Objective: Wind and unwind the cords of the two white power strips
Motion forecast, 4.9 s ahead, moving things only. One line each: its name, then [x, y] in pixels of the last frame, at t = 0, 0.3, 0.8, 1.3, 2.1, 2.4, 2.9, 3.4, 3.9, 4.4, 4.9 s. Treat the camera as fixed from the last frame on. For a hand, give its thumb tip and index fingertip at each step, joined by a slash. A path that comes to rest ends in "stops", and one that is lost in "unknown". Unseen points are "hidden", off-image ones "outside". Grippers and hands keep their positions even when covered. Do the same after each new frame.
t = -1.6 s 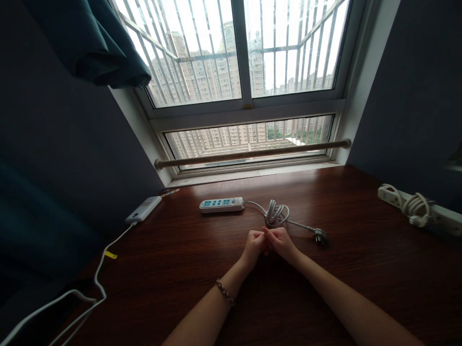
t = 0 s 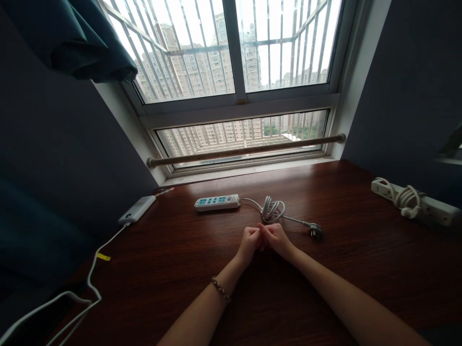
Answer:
left hand: [265, 226]/[260, 244] [265, 226]/[261, 244] [265, 226]/[258, 244] [267, 227]/[260, 224] [271, 214]/[266, 213] [267, 211]/[263, 210] [272, 216]/[268, 212] [271, 213]/[265, 212] [279, 222]/[276, 213] [278, 221]/[273, 213] [258, 204]/[255, 197]
right hand: [258, 226]/[265, 246] [258, 226]/[264, 246] [258, 226]/[264, 245] [272, 212]/[278, 212] [297, 220]/[301, 222] [286, 204]/[285, 204] [280, 207]/[281, 206] [280, 204]/[280, 201] [274, 214]/[275, 209] stops

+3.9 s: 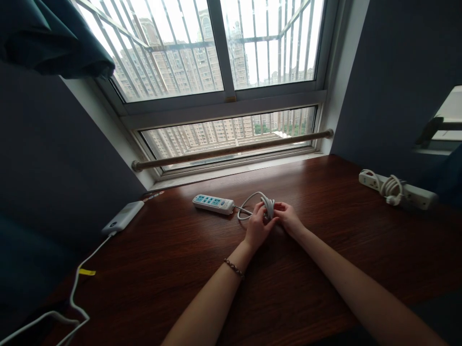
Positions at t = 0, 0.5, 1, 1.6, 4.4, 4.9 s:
left hand: [275, 218]/[272, 210] [274, 218]/[269, 210] [253, 201]/[250, 195] [264, 211]/[263, 196] unknown
right hand: [269, 210]/[270, 206] [267, 211]/[267, 204] [267, 208]/[268, 204] [269, 210]/[274, 195] unknown

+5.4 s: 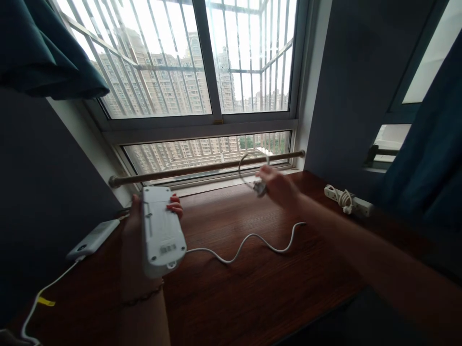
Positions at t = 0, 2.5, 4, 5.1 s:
white power strip with blue sockets and cord: [162, 229] [189, 197] [239, 194] [226, 180]
left hand: [141, 197]/[175, 193] [202, 200]/[187, 187] [235, 209]/[234, 187] [220, 198]/[211, 190]
right hand: [263, 178]/[261, 178] [224, 237]/[218, 214] [244, 184]/[240, 187] [230, 190]/[233, 194]

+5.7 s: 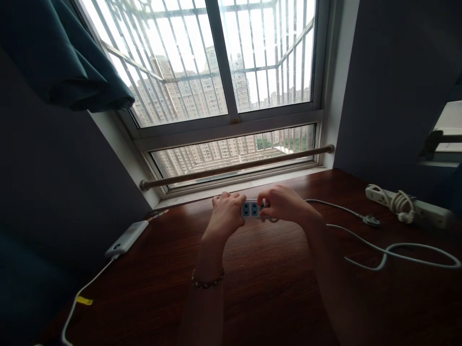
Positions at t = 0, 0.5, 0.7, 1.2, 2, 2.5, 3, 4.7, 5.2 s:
white power strip with blue sockets and cord: [257, 209] [267, 235] [273, 233] [258, 177] [245, 190] [269, 224] [257, 180] [233, 169] [257, 182]
left hand: [241, 218]/[246, 205] [242, 242]/[254, 219] [248, 242]/[258, 215] [251, 202]/[243, 189] [237, 208]/[232, 191] [249, 240]/[252, 214] [253, 201]/[243, 186] [238, 185]/[216, 171] [255, 206]/[244, 175]

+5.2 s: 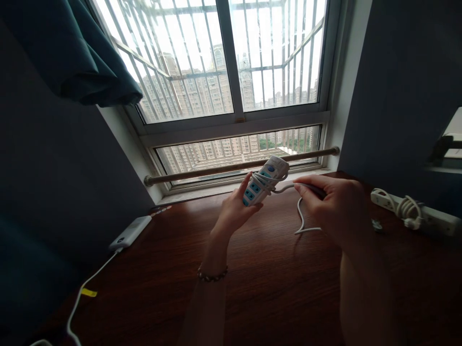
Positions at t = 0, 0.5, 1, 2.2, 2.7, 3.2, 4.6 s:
white power strip with blue sockets and cord: [264, 182] [261, 176] [242, 178] [257, 168] [282, 191] [273, 199] [269, 229]
right hand: [299, 185]/[290, 185] [305, 186]/[296, 184] [326, 181]/[322, 174] [334, 179]/[331, 173] [300, 201]/[294, 204] unknown

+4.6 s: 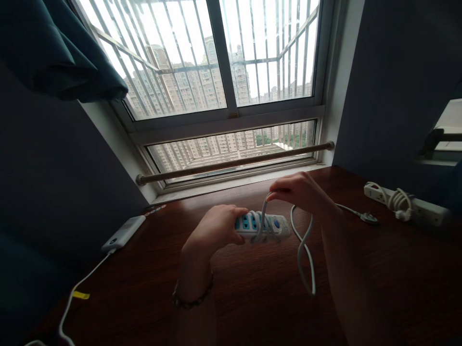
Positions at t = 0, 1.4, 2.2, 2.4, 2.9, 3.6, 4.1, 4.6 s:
white power strip with blue sockets and cord: [261, 226] [260, 186] [246, 169] [253, 172] [248, 167] [248, 185] [280, 226] [272, 175]
left hand: [244, 245]/[252, 218] [252, 206]/[251, 186] [245, 180]/[236, 174] [255, 188]/[247, 178] [251, 193]/[241, 179] [228, 198]/[237, 180] [250, 220]/[272, 208] [256, 206]/[250, 176]

